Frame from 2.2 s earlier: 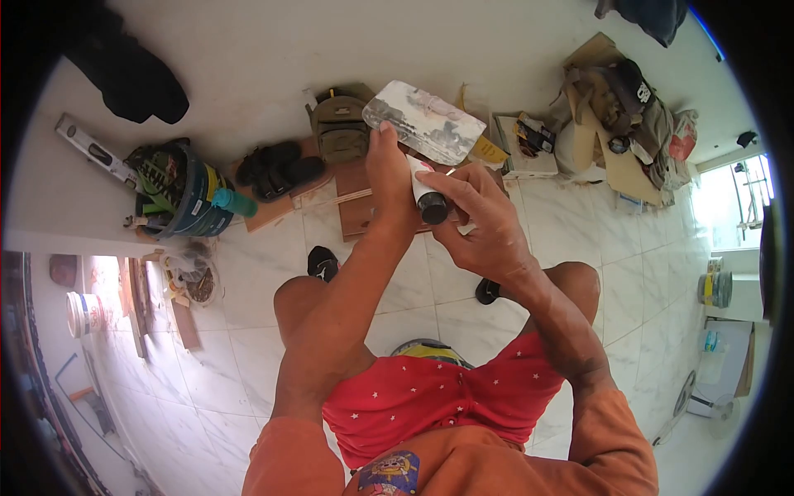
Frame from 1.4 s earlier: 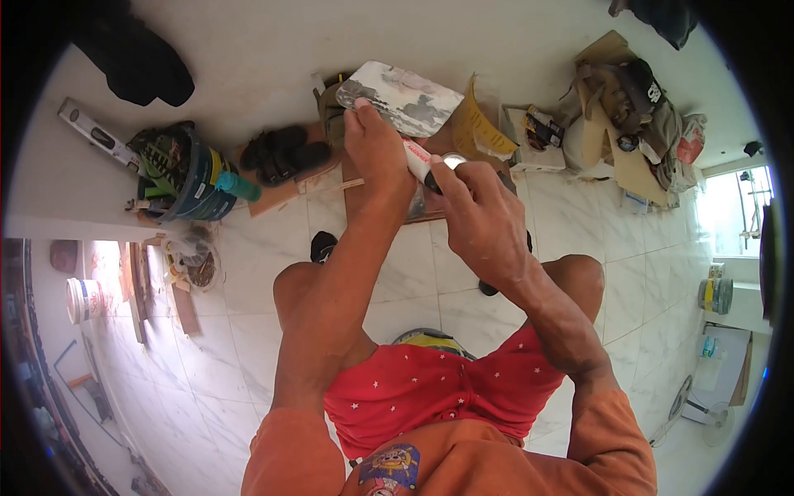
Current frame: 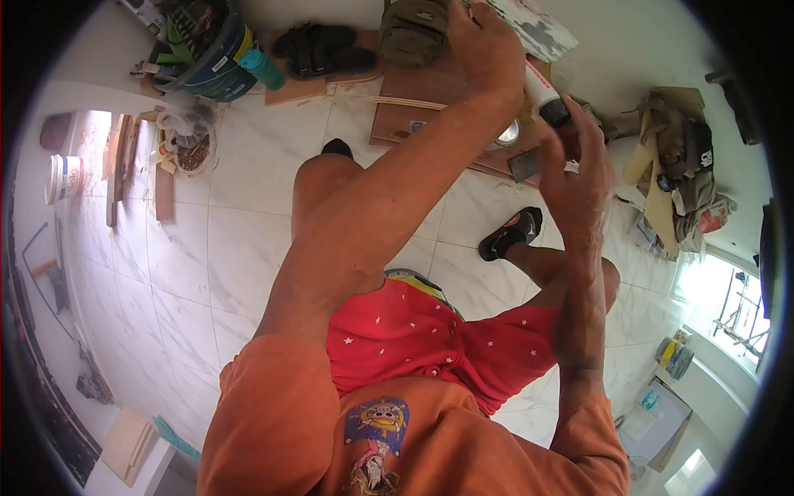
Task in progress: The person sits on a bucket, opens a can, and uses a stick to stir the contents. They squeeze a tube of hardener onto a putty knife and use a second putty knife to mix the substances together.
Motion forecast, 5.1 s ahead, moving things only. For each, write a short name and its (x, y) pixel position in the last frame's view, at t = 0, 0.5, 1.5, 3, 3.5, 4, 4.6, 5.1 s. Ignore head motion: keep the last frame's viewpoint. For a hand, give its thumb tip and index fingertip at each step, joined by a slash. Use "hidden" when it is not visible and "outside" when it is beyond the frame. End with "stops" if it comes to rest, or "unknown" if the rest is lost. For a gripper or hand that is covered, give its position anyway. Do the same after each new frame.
wide putty knife crusted with white filler: (533, 25) (535, 25) (512, 11) (505, 21) (523, 101) (517, 261) (517, 281) (521, 281)
white hardener tube: (537, 87) (537, 86) (517, 69) (563, 122) (594, 210) (586, 297) (580, 305) (589, 304)
black tube cap: (555, 113) (556, 111) (556, 108) hidden hidden (506, 140) stops
left hand: outside/(484, 5) (479, 1)/(480, 4) outside (464, 6)/(477, 11) (505, 52)/(510, 64) (516, 226)/(525, 224) (517, 244)/(531, 245) (519, 250)/(534, 244)
right hand: (545, 132)/(560, 96) (545, 133)/(561, 97) (546, 121)/(554, 98) (562, 132)/(577, 99) (597, 215)/(588, 189) (584, 304)/(583, 282) (579, 317)/(581, 297) (577, 319)/(587, 294)

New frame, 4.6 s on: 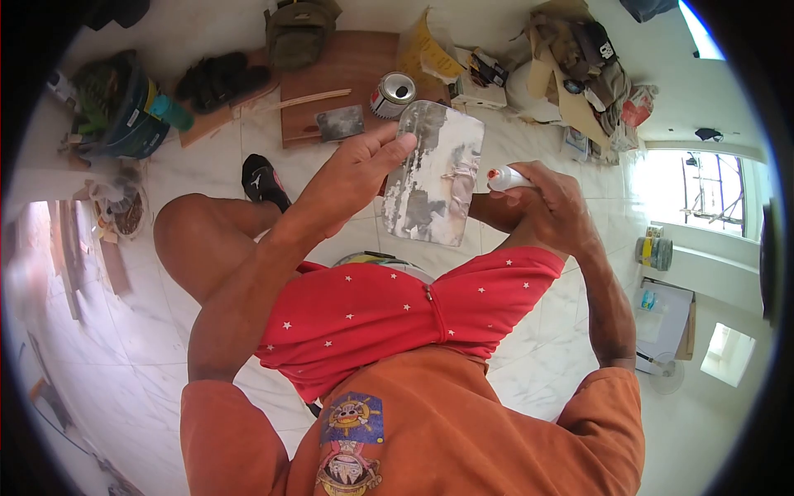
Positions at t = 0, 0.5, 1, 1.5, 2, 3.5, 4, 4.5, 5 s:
white hardener tube: (511, 180) (519, 174) (515, 168) (513, 163) (513, 159) (510, 151) stops
right hand: (517, 192)/(509, 171) (514, 191)/(513, 167) (517, 183)/(513, 169) (519, 178)/(513, 165) (517, 175)/(513, 160) (516, 166)/(526, 157) (514, 165)/(524, 156) (514, 164)/(520, 154) (515, 165)/(520, 151)

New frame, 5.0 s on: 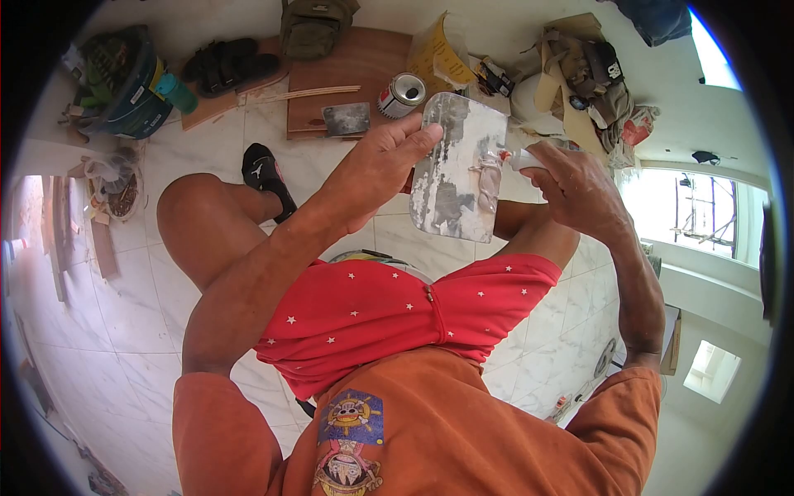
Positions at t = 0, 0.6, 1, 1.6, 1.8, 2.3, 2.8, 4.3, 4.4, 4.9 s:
wide putty knife crusted with white filler: (458, 166) (456, 168) (457, 154) (441, 142) (439, 144) (444, 154) (426, 128) (314, 86) (314, 90) (314, 78)
white hardener tube: (525, 160) (519, 162) (518, 169) (533, 173) (538, 171) (536, 166) (527, 173) (296, 155) (295, 157) (312, 129)
left hand: (439, 127)/(461, 128) (439, 133)/(457, 135) (430, 113)/(449, 120) (413, 105)/(432, 113) (415, 106)/(432, 114) (419, 110)/(438, 119) (395, 99)/(420, 104) (274, 89)/(295, 78) (272, 89)/(292, 81) (276, 78)/(291, 78)
right hand: (532, 174)/(538, 161) (531, 176)/(535, 164) (521, 183)/(522, 169) (531, 189)/(530, 165) (535, 187)/(534, 160) (530, 184)/(530, 152) (523, 191)/(521, 159) (386, 158)/(386, 141) (409, 125)/(410, 116) (403, 91)/(408, 80)

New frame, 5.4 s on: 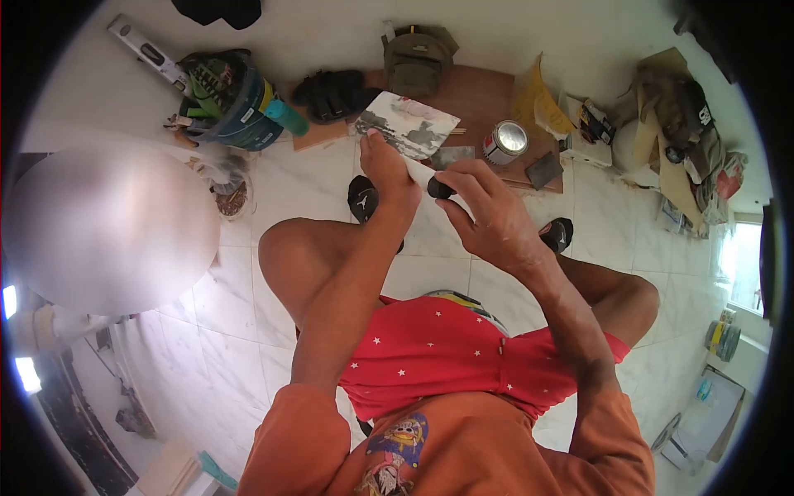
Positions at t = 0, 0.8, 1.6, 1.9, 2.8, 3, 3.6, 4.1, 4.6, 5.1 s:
wide putty knife crusted with white filler: (406, 124) (390, 112) (382, 118) (381, 119) (386, 119) (385, 118) (394, 119) (397, 88) (357, 118) (303, 166)
white hardener tube: (419, 172) (432, 179) (427, 175) (429, 177) (429, 177) (434, 173) (426, 183) (534, 154) (521, 133) (516, 137)
black tube cap: (440, 187) (452, 202) (435, 200) (440, 200) (432, 207) (441, 198) (436, 208) (567, 171) (533, 148) (526, 154)
left hand: (372, 132)/(385, 124) (358, 126)/(372, 124) (349, 128)/(363, 125) (347, 130)/(363, 126) (353, 128)/(367, 121) (352, 128)/(368, 124) (360, 126)/(376, 132) (360, 100)/(374, 93) (314, 123)/(320, 112) (270, 170)/(276, 162)
right hand: (447, 204)/(444, 178) (451, 205)/(462, 189) (434, 202)/(445, 182) (441, 201)/(449, 191) (434, 206)/(445, 207) (437, 205)/(453, 199) (433, 207)/(450, 219) (567, 167)/(567, 184) (536, 140)/(527, 149) (510, 168)/(503, 182)

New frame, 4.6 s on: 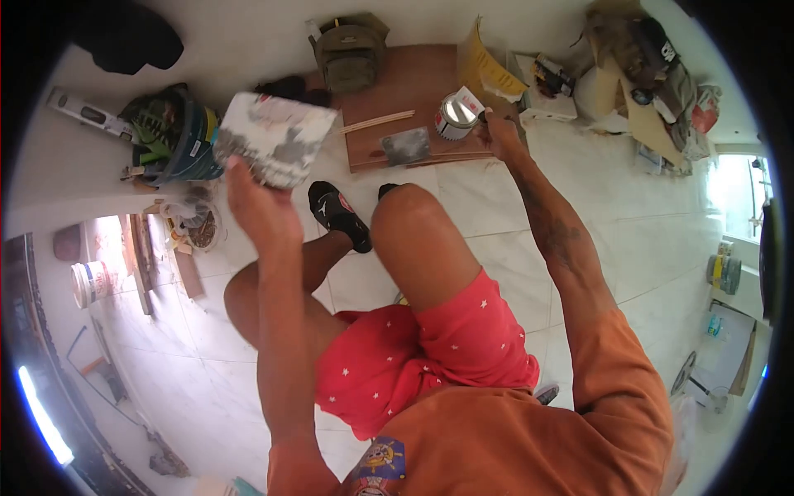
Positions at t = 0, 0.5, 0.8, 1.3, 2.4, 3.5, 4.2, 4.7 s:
wide putty knife crusted with white filler: (275, 139) (243, 196) (229, 234) (204, 296) (208, 466) (239, 461) (253, 481) (295, 491)
plain gray metal putty knife: (406, 146) (406, 146) (406, 146) (399, 149) (141, 378) (288, 315) (276, 268) (274, 366)
dark blue bucket seat with yellow label: hidden hidden hidden hidden (308, 485) (296, 281) (267, 267) (266, 353)
left hand: (232, 158)/(240, 142) (210, 210)/(218, 198) (211, 246)/(210, 240) (180, 313)/(193, 298) (215, 475)/(213, 465) (252, 472)/(245, 460) (272, 488)/(263, 478) outside/(301, 486)
right hand: (486, 107)/(479, 119) (465, 142)/(461, 157) (413, 153)/(416, 166) (416, 161)/(415, 164) (156, 365)/(148, 357) (275, 284)/(274, 274) (267, 246)/(266, 238) (258, 338)/(256, 329)

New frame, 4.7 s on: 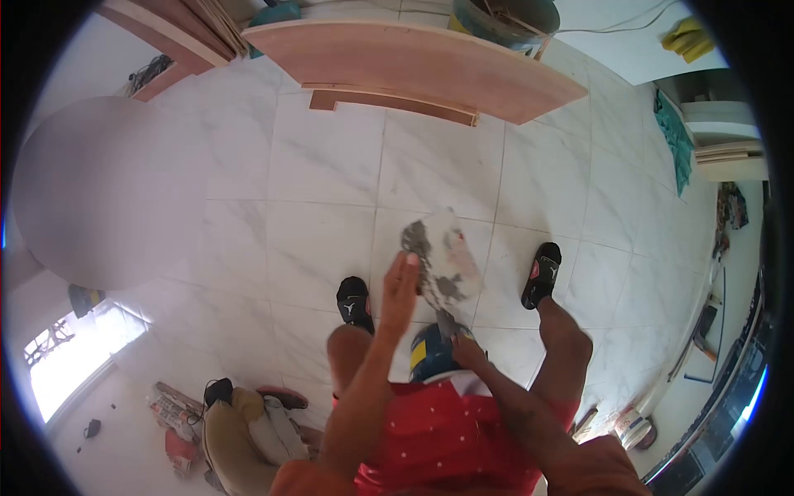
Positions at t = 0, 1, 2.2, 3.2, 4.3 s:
wide putty knife crusted with white filler: (440, 258) (419, 153) (595, 79) (568, 109) (557, 110)
plain gray metal putty knife: (447, 325) (464, 208) (604, 162) (587, 152) (590, 141)
dark blue bucket seat with yellow label: (439, 355) hidden (501, 262) stops
left hand: (414, 273)/(427, 271) (381, 171)/(392, 147) (574, 100)/(569, 66) (546, 126)/(571, 95) (536, 126)/(548, 99)
right hand: (453, 347)/(457, 345) (472, 228)/(476, 226) (602, 169)/(590, 158) (595, 142)/(581, 147) (605, 136)/(590, 124)

